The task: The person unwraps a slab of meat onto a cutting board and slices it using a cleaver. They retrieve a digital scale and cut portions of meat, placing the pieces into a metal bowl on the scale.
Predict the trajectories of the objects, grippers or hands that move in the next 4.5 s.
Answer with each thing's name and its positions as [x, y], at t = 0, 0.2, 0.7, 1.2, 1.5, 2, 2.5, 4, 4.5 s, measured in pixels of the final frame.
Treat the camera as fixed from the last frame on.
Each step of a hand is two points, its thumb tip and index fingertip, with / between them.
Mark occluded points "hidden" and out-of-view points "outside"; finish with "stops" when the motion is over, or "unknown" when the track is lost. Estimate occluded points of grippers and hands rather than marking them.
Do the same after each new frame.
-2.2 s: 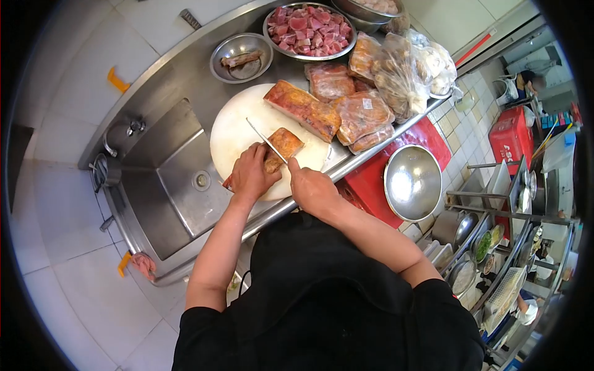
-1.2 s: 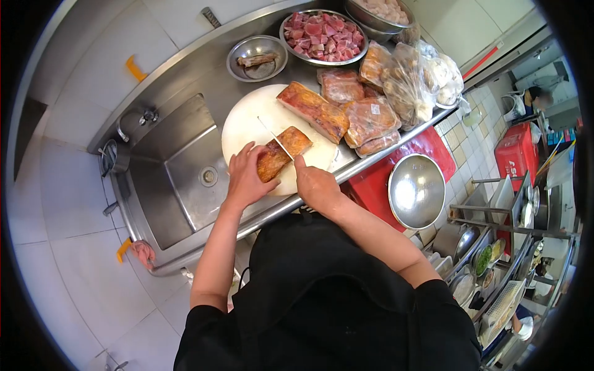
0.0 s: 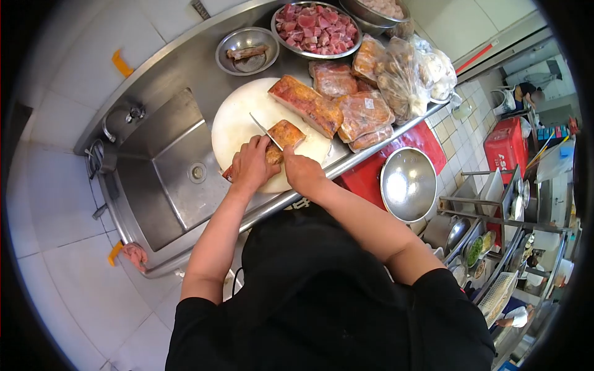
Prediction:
cleaver with wooden handle: [269, 134] [280, 148] [339, 182] [366, 185] [363, 181] [328, 169] [298, 149] hidden hidden
slab of cured pork: [265, 154] [264, 156] [233, 135] [233, 135] [233, 135] [233, 135] [233, 135] hidden hidden
small square piece of cured pork: hidden hidden [292, 139] [274, 138] [285, 162] [259, 165] [266, 168] hidden hidden
left hand: [276, 165]/[268, 138] [277, 165]/[268, 142] [285, 135]/[274, 104] [259, 125]/[297, 119] [263, 174]/[306, 126] [270, 184]/[269, 152] [271, 183]/[267, 145] [412, 310]/[419, 313] [376, 338]/[384, 339]
right hand: [293, 162]/[293, 157] [303, 174]/[303, 168] [356, 207]/[358, 201] [377, 208]/[380, 206] [377, 204]/[381, 202] [349, 199]/[344, 179] [344, 192]/[346, 178] [326, 368]/[322, 367] outside

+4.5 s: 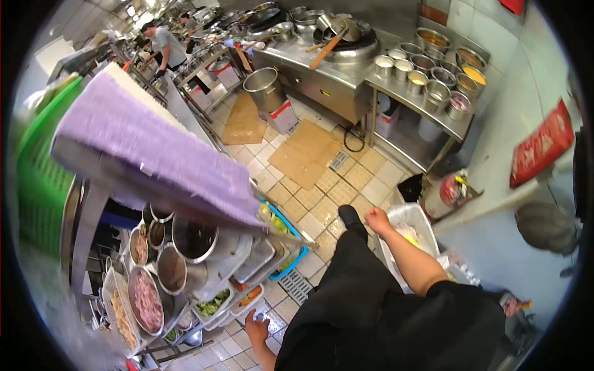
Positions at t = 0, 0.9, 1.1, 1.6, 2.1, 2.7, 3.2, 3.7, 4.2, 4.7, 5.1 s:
blue kitchen scale with metal tray: hidden [158, 165] [158, 165] [158, 165] [160, 174] [151, 163] [148, 104] [212, 86] [248, 122] [308, 170] [382, 217]
left hand: [269, 319]/[255, 309] [293, 226]/[291, 230] [297, 224]/[294, 229] [297, 186]/[296, 195] [241, 175]/[243, 184] [255, 172]/[259, 180] [294, 175]/[296, 182] [303, 197]/[305, 198] [288, 150]/[286, 161] [328, 166]/[329, 184] [406, 226]/[404, 243]
right hand: [364, 212]/[366, 214] [252, 118]/[254, 117] [232, 111]/[233, 110] [164, 148]/[159, 149] [152, 177]/[146, 178] [142, 162]/[139, 164] [147, 101]/[143, 101] [213, 83]/[204, 83] [243, 117]/[241, 128] [295, 170]/[303, 184] [377, 222]/[386, 233]

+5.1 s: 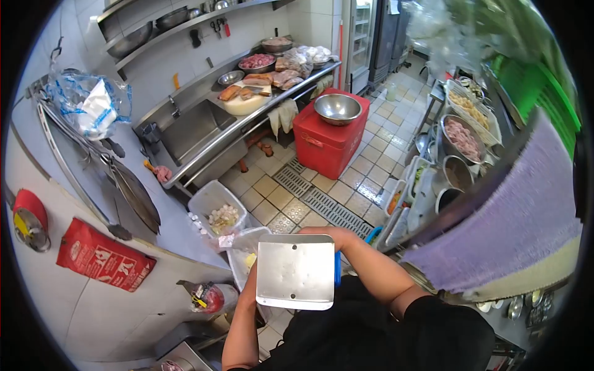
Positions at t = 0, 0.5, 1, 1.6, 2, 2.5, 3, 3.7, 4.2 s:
blue kitchen scale with metal tray: [297, 272] [263, 182] [249, 116] [215, 88] [201, 78] [210, 83] [215, 87] stops
left hand: [273, 262]/[273, 250] [255, 160]/[246, 153] [242, 99]/[240, 99] [208, 76]/[205, 76] [200, 67]/[196, 67] [209, 72]/[205, 74] [215, 82]/[210, 81] [200, 105]/[195, 104] [258, 78]/[256, 73]
right hand: [305, 260]/[295, 253] [258, 160]/[259, 164] [237, 93]/[238, 99] [228, 62]/[227, 61] [286, 77]/[289, 80] [298, 80]/[301, 82] [253, 31]/[254, 30] [283, 73]/[287, 73] [308, 184]/[309, 188]

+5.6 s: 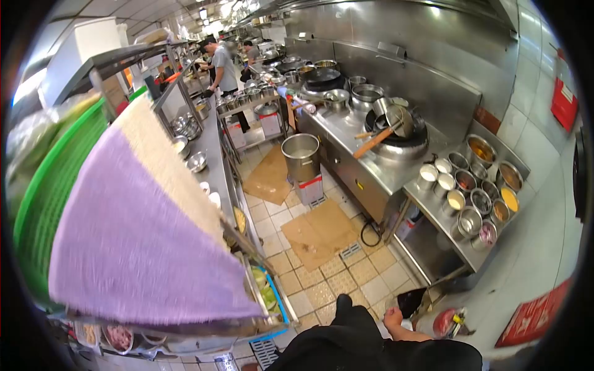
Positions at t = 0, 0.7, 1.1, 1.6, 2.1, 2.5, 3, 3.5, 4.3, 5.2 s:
small steel bowl: hidden [183, 123] [183, 123] [183, 123] [183, 123] [183, 123] [183, 123] [180, 134] [180, 123] [222, 107]
left hand: [265, 357]/[257, 356] [294, 289]/[291, 294] [273, 235]/[272, 240] [260, 187]/[260, 189] [227, 155]/[227, 157] [206, 139]/[206, 141] [180, 129]/[180, 132] [176, 138]/[172, 141] [173, 127]/[174, 129] [215, 105]/[212, 104]
right hand: [387, 306]/[386, 309] [336, 196]/[337, 199] [372, 226]/[373, 230] [337, 178]/[336, 181] [261, 59]/[263, 69] [242, 38]/[244, 49] [258, 94]/[259, 102] [282, 138]/[282, 137] [280, 128]/[278, 129] [294, 129]/[292, 133]

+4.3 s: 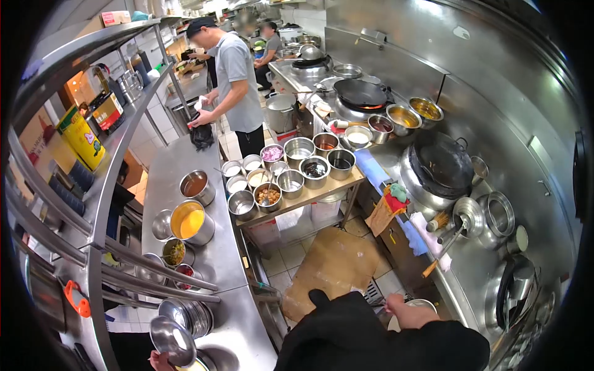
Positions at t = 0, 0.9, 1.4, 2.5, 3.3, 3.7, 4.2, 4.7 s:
small steel bowl: [173, 340] [306, 365] [425, 358] hidden hidden hidden hidden hidden
left hand: [162, 353]/[165, 351] [284, 363]/[273, 363] [418, 347]/[412, 345] unknown
right hand: [387, 295]/[385, 299] [428, 332]/[423, 337] outside unknown

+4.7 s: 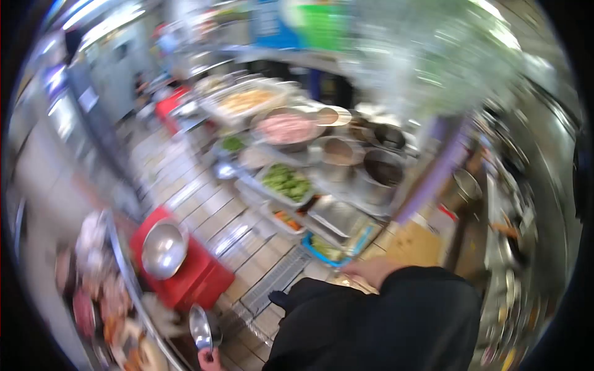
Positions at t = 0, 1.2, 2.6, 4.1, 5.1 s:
small square piece of cured pork: hidden [123, 358] hidden hidden [76, 343]
left hand: [218, 350]/[211, 348] [114, 364]/[102, 365] unknown
right hand: [341, 265]/[342, 271] [263, 309]/[267, 311] [236, 308]/[240, 308] [230, 308]/[235, 308] [254, 315]/[257, 317]

